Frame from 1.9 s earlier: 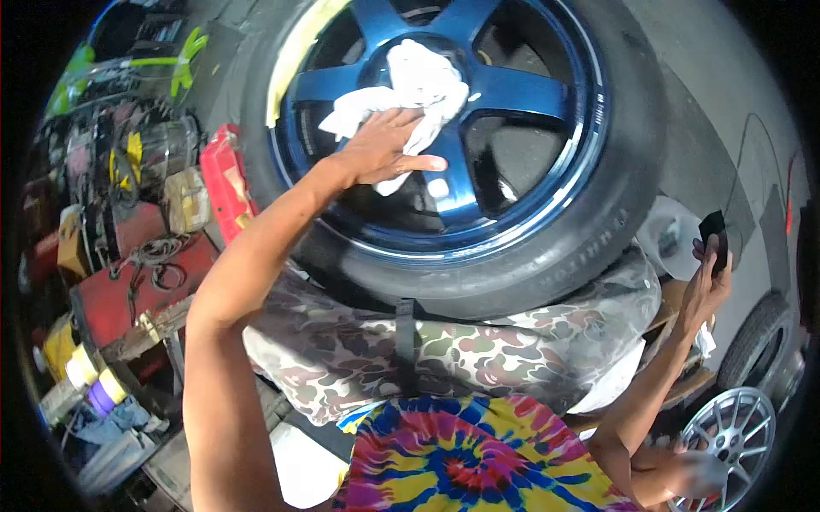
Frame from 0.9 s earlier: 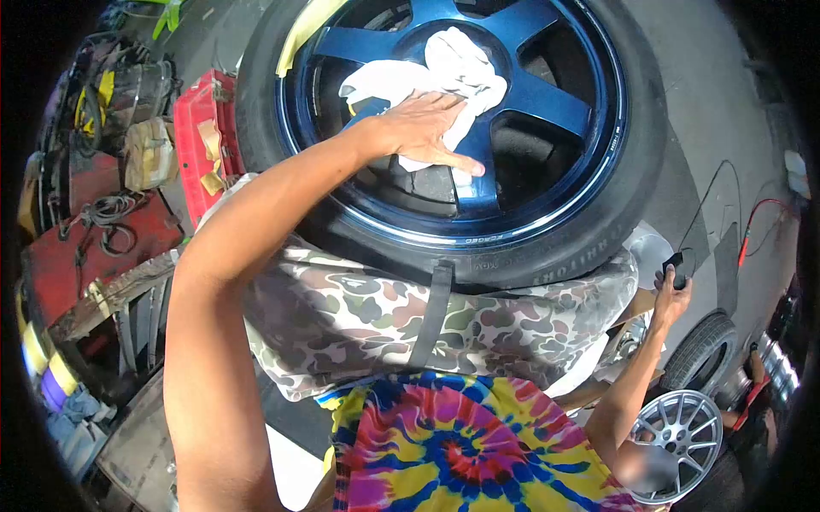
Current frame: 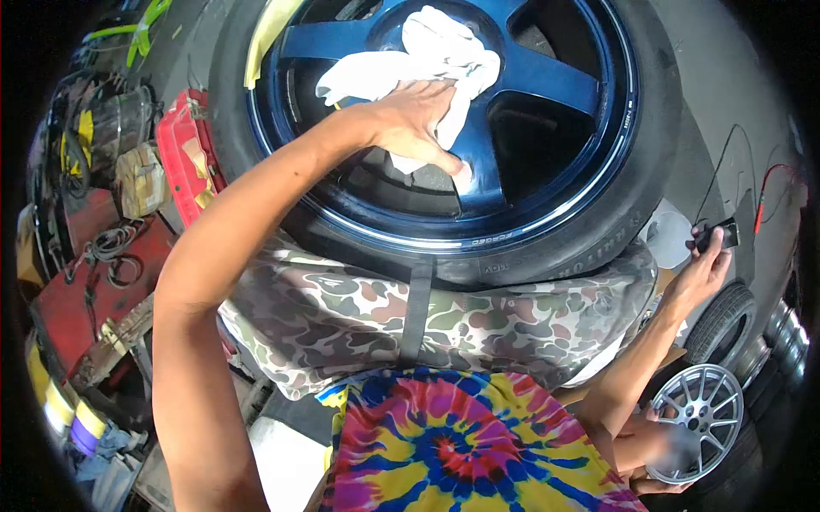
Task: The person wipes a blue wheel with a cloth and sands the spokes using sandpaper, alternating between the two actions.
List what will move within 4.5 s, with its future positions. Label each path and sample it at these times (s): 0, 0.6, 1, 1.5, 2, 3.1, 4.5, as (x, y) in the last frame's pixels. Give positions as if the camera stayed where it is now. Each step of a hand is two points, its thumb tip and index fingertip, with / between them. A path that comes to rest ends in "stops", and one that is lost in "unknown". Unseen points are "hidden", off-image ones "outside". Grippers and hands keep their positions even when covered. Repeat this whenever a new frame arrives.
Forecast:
white cloth: (423, 67) (420, 67) (420, 63) (404, 78) (430, 63) (413, 93) (436, 88)
black and yellow sandpaper: (720, 236) (694, 203) (702, 201) (611, 167) (505, 126) (583, 186) (466, 168)
left hand: (455, 177)/(447, 80) (463, 164)/(447, 80) (461, 196)/(449, 82) (456, 99)/(470, 102) (413, 8)/(416, 9) (474, 184)/(437, 155) (438, 101)/(418, 74)
right hand: (720, 229)/(709, 231) (684, 192)/(685, 197) (694, 187)/(694, 195) (600, 162)/(608, 153) (521, 128)/(496, 124) (576, 186)/(572, 185) (473, 195)/(470, 157)

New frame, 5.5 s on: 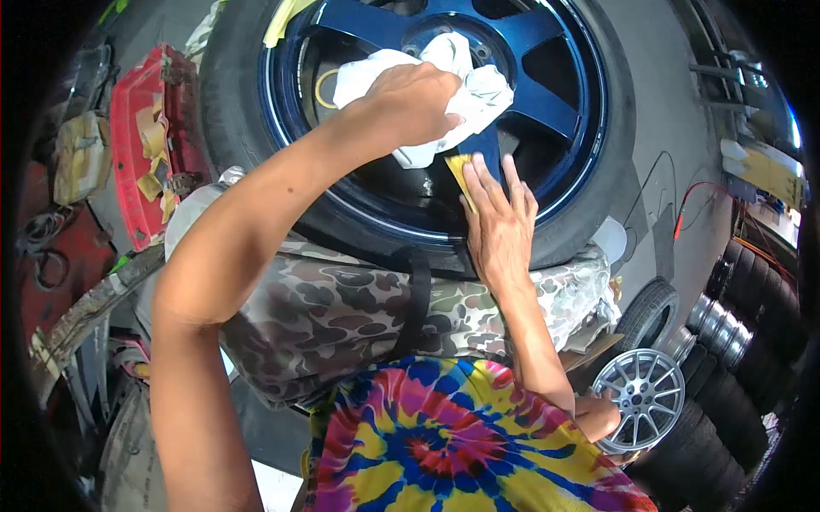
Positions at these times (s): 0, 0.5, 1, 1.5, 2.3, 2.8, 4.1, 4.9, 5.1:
white cloth: (448, 83) (449, 83) (428, 83) (419, 94) (421, 94) (428, 91) (454, 95) (447, 84) (449, 80)
black and yellow sandpaper: (460, 174) (460, 175) (565, 182) (565, 186) (567, 194) (573, 191) (572, 199) (560, 201) (563, 204)
left hand: (455, 114)/(444, 86) (456, 120)/(453, 95) (470, 160)/(466, 112) (474, 188)/(468, 128) (473, 183)/(469, 129) (475, 181)/(473, 123) (447, 152)/(469, 127) (473, 211)/(477, 107) (467, 167)/(482, 94)
right hand: (470, 201)/(468, 164) (469, 199)/(467, 165) (558, 188)/(558, 183) (550, 198)/(560, 202) (543, 197)/(555, 211) (551, 192)/(557, 203) (558, 195)/(565, 191) (545, 198)/(556, 189) (548, 200)/(559, 192)

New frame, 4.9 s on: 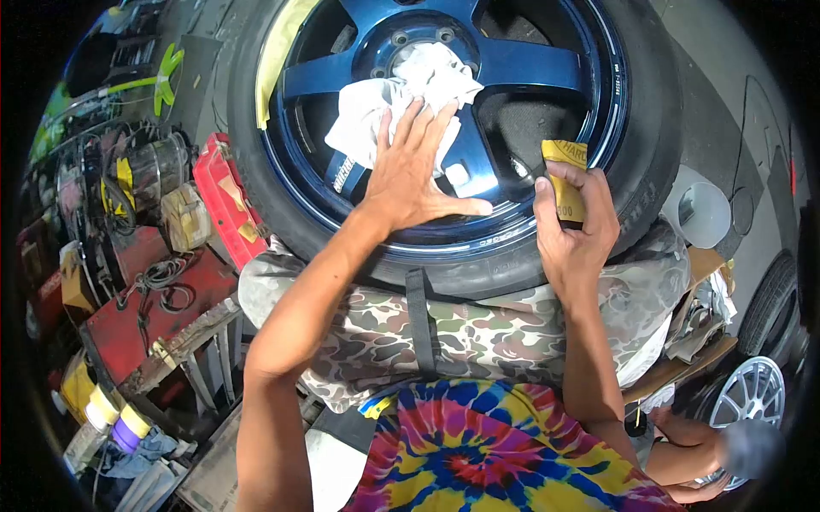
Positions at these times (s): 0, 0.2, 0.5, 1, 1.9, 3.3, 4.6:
white cloth: (400, 96) (402, 90) (407, 85) (433, 97) (409, 83) (418, 88) (418, 101)
black and yellow sandpaper: (566, 179) (570, 182) (613, 184) (719, 279) (720, 255) (740, 249) (742, 256)
left hand: (485, 212)/(449, 101) (465, 167)/(451, 84) (451, 118)/(461, 83) (474, 131)/(490, 95) (477, 169)/(466, 86) (462, 183)/(484, 118) (448, 188)/(493, 193)
right hand: (544, 181)/(554, 165) (548, 183)/(558, 168) (589, 195)/(595, 180) (709, 281)/(715, 270) (703, 250)/(715, 225) (727, 250)/(745, 220) (740, 231)/(750, 230)

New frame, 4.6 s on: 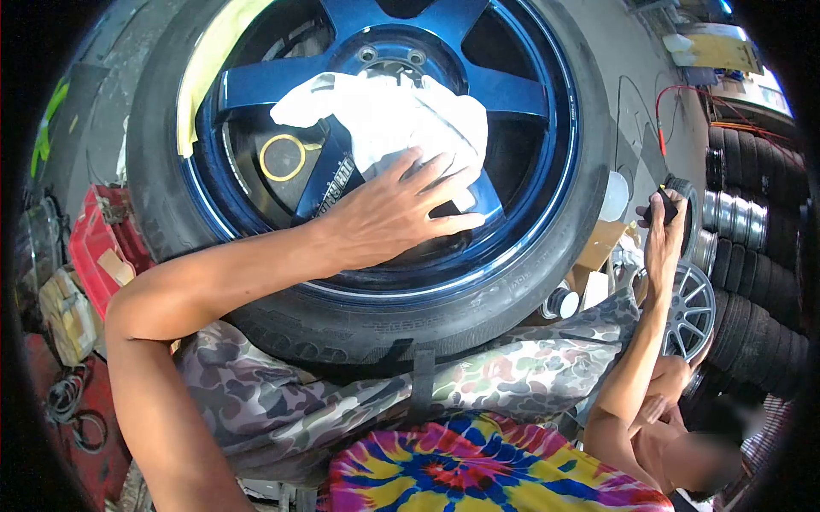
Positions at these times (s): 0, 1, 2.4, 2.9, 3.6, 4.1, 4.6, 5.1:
white cloth: (391, 122) (404, 127) (395, 105) stops
black and yellow sandpaper: (661, 207) (665, 219) (468, 206) (481, 206) (468, 213) (462, 219) (455, 221) (451, 215)
left hand: (429, 213)/(480, 209) (418, 225)/(474, 215) (411, 157)/(419, 129) (420, 157)/(423, 129) (416, 160)/(418, 130) (416, 160)/(418, 131) (420, 159)/(414, 133) (417, 157)/(420, 126)
right hand: (658, 192)/(661, 189) (657, 209)/(659, 197) (477, 230)/(464, 190) (475, 230)/(466, 185) (477, 232)/(457, 193) (470, 236)/(457, 191) (461, 237)/(448, 189) (460, 234)/(443, 187)

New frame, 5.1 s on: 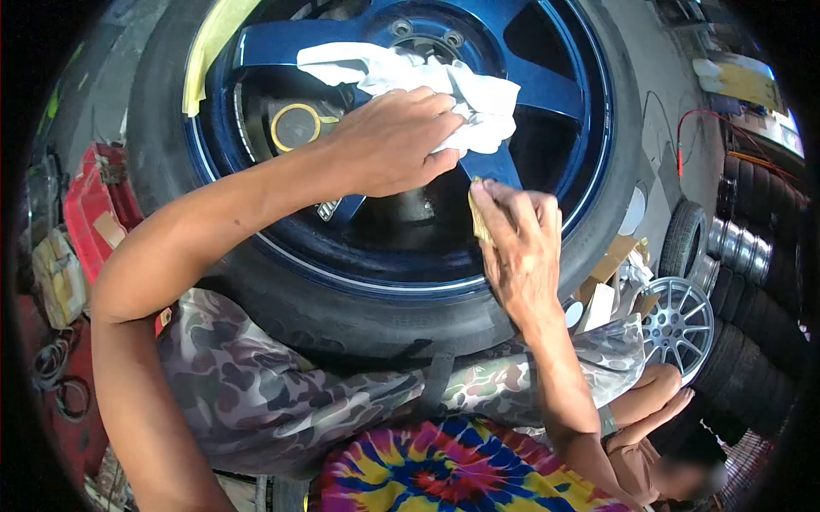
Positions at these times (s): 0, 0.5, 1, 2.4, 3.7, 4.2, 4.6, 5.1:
black and yellow sandpaper: (480, 212) (485, 211) (485, 212) (508, 225) (500, 202) (500, 203) (501, 186) (506, 197)
left hand: (452, 145)/(458, 113) (451, 148)/(456, 116) (452, 148)/(457, 117) (462, 168)/(449, 111) (443, 162)/(448, 146) (451, 158)/(452, 141) (446, 158)/(452, 137) (449, 153)/(455, 122)
right hand: (486, 232)/(478, 181) (487, 232)/(480, 179) (488, 231)/(479, 177) (509, 236)/(499, 184) (493, 227)/(491, 197) (490, 231)/(490, 199) (490, 219)/(488, 184) (500, 228)/(495, 192)

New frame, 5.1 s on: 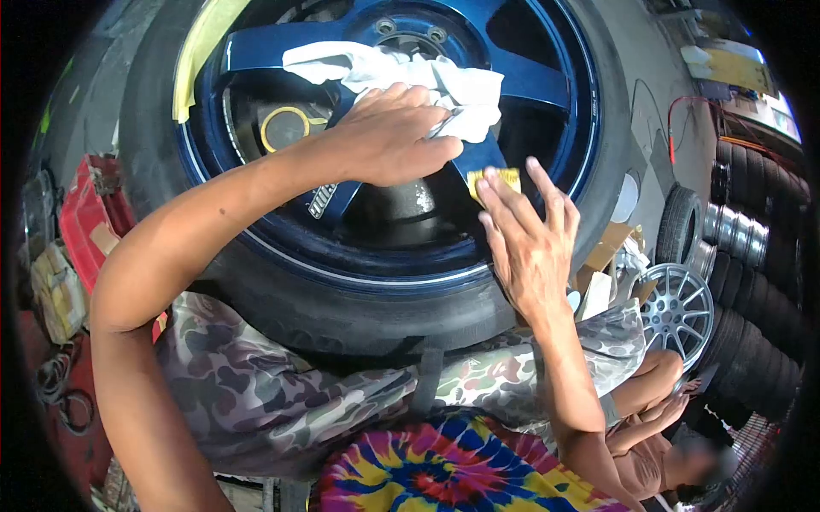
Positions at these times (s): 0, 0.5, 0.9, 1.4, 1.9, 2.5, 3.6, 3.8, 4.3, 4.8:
white cloth: (416, 79) (416, 79) (417, 78) (416, 79) (415, 79) (426, 85) (417, 99) stops
black and yellow sandpaper: (493, 186) (487, 192) (485, 176) (491, 182) (489, 190) (585, 188) (561, 192) (561, 192) (559, 211) (516, 202)
left hand: (435, 146)/(440, 115) (431, 148)/(439, 119) (440, 156)/(445, 135) (433, 146)/(440, 110) (433, 146)/(442, 107) (450, 156)/(477, 98) (479, 248)/(485, 174) (477, 239)/(480, 164) (474, 269)/(496, 206) (464, 238)/(467, 161)
right hand: (489, 217)/(482, 181) (480, 224)/(475, 192) (481, 209)/(473, 173) (489, 216)/(482, 181) (487, 222)/(478, 189) (597, 189)/(577, 174) (562, 185)/(556, 181) (556, 186)/(554, 182) (536, 196)/(542, 195) (510, 206)/(512, 177)

